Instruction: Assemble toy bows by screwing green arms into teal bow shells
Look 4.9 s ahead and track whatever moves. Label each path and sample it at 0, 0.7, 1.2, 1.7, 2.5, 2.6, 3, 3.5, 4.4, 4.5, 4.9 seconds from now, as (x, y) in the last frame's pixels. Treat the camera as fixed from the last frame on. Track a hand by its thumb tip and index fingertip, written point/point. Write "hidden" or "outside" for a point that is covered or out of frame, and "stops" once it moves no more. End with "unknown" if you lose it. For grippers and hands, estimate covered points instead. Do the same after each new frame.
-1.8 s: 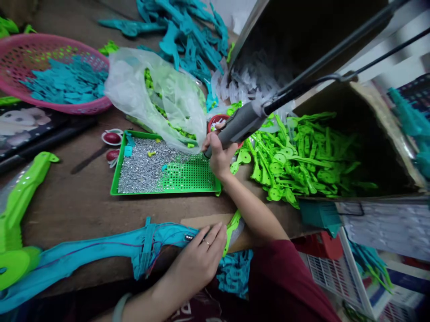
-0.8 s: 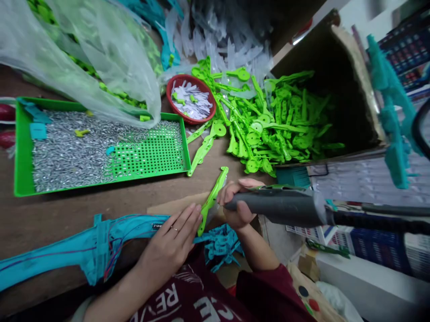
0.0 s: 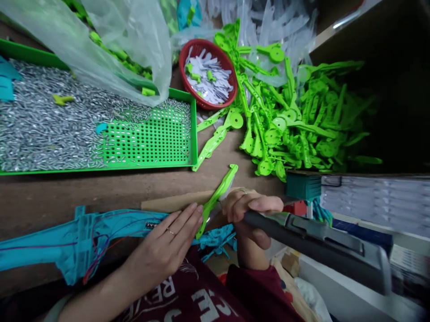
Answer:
grey electric screwdriver: (319, 246) (383, 223) (301, 78) (301, 78) (301, 78) (301, 78) (301, 78) (301, 78) (301, 78) (301, 78) (348, 93)
green bow arm with clear blade: (216, 197) (219, 197) (222, 197) (217, 214) (216, 216) (216, 217) (217, 217) (215, 220) (215, 217) (213, 208) (214, 196)
left hand: (188, 238)/(203, 220) (207, 217)/(206, 205) (209, 212)/(207, 213) (202, 222)/(219, 221) (207, 226)/(220, 223) (208, 226)/(218, 222) (207, 226)/(214, 224) (207, 224)/(214, 225) (206, 221)/(213, 223) (208, 225)/(212, 218) (200, 234)/(214, 213)
right hand: (260, 235)/(256, 211) (293, 196)/(294, 171) (235, 194)/(245, 178) (235, 197)/(227, 191) (227, 200)/(224, 191) (221, 204)/(224, 194) (222, 205)/(225, 199) (221, 205)/(224, 200) (218, 202)/(221, 198) (224, 195)/(231, 188) (320, 125)/(305, 72)

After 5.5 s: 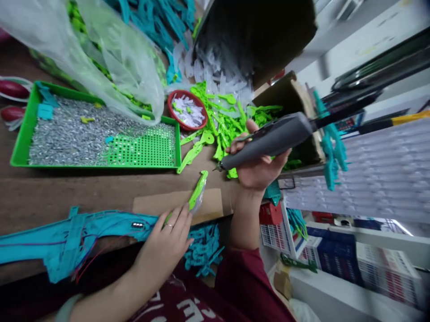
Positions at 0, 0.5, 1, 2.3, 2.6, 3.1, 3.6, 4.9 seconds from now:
grey electric screwdriver: (269, 141) (267, 192) (255, 201) (253, 191) (251, 189) (249, 187) (248, 185) (246, 192)
right hand: (298, 140)/(247, 126) (233, 187)/(234, 183) (220, 198)/(222, 192) (221, 194)/(221, 185) (226, 192)/(225, 184) (228, 190)/(226, 184) (225, 188)/(226, 180) (222, 193)/(220, 174)

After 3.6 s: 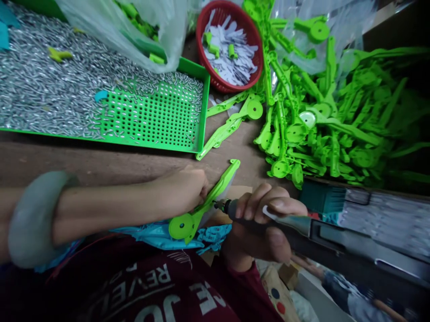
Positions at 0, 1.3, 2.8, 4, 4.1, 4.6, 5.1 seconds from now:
grey electric screwdriver: (336, 247) (332, 289) hidden hidden hidden hidden hidden
green bow arm with clear blade: (206, 203) (205, 201) (209, 208) (199, 213) stops
teal bow shell with wires: (54, 254) (54, 254) (54, 254) (20, 233) (35, 224) (26, 225) outside
left hand: (197, 201)/(198, 208) (185, 256)/(201, 235) (179, 250)/(191, 228) (43, 263)/(70, 258) (43, 259)/(60, 260) (61, 262)/(73, 269) (96, 176)/(119, 148)
right hand: (272, 230)/(277, 212) (265, 244)/(271, 204) (284, 239)/(288, 183) unknown

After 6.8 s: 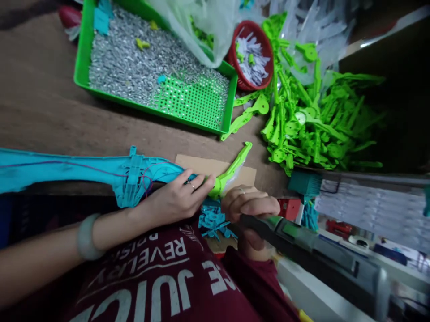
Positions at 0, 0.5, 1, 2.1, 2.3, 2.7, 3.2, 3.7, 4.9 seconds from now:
grey electric screwdriver: (316, 255) (315, 243) (414, 128) stops
green bow arm with clear blade: (228, 174) (229, 175) (258, 151) stops
teal bow shell with wires: (131, 176) (134, 175) (138, 181) (142, 183) (148, 176) (150, 164) (149, 158) (146, 165) (162, 165)
left hand: (202, 196)/(213, 186) (210, 196)/(219, 186) (106, 185)/(145, 171) (159, 171)/(177, 161) (158, 168)/(161, 164) (151, 165)/(167, 149) (172, 164)/(199, 142) (176, 164)/(178, 164) (160, 164)/(172, 167)
right hand: (247, 236)/(250, 220) (263, 234)/(258, 206) (183, 230)/(197, 217) (176, 179)/(166, 172) (178, 154)/(170, 156) (175, 173)/(166, 169) (184, 176)/(166, 178) (186, 169)/(180, 165) (189, 152)/(181, 155)

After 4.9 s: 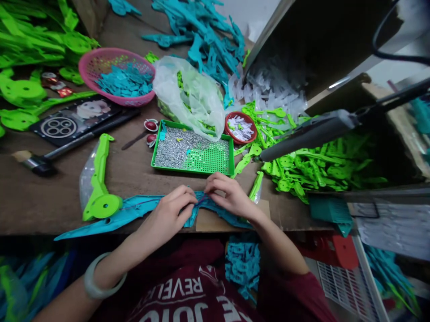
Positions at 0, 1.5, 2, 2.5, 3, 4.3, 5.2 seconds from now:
teal bow shell with wires: (193, 204) (190, 201) (191, 199) (190, 201) (191, 197) (181, 198) (182, 198)
left hand: (192, 204)/(200, 205) (197, 206)/(200, 196) (194, 201)/(197, 200) (193, 209)/(193, 204) (193, 198)/(197, 200) (189, 211)/(197, 205) (188, 214)/(193, 209)
right hand: (210, 193)/(205, 196) (208, 193)/(204, 197) (210, 200)/(204, 200) (209, 192)/(197, 191) (207, 195)/(201, 194) (193, 194)/(194, 198) (193, 194)/(191, 200)

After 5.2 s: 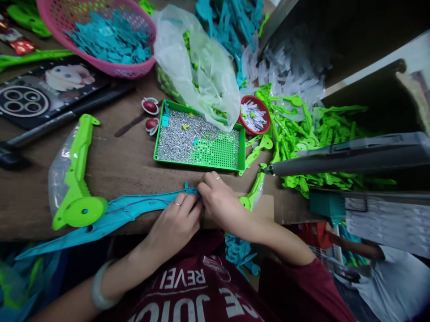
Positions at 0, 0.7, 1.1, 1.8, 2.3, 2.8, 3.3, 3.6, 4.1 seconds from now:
left hand: (196, 213)/(201, 206) (199, 209)/(206, 199) (200, 212)/(204, 202) (203, 209)/(205, 203) (204, 206)/(207, 199) (203, 206)/(204, 205) (201, 208)/(205, 199) (201, 218)/(208, 205) (191, 223)/(202, 206)
right hand: (202, 191)/(199, 197) (214, 198)/(211, 198) (214, 193)/(211, 198) (216, 196)/(217, 198) (215, 207)/(209, 202) (216, 205)/(212, 201) (214, 198)/(211, 197) (213, 200)/(212, 200) (216, 202)/(211, 197)

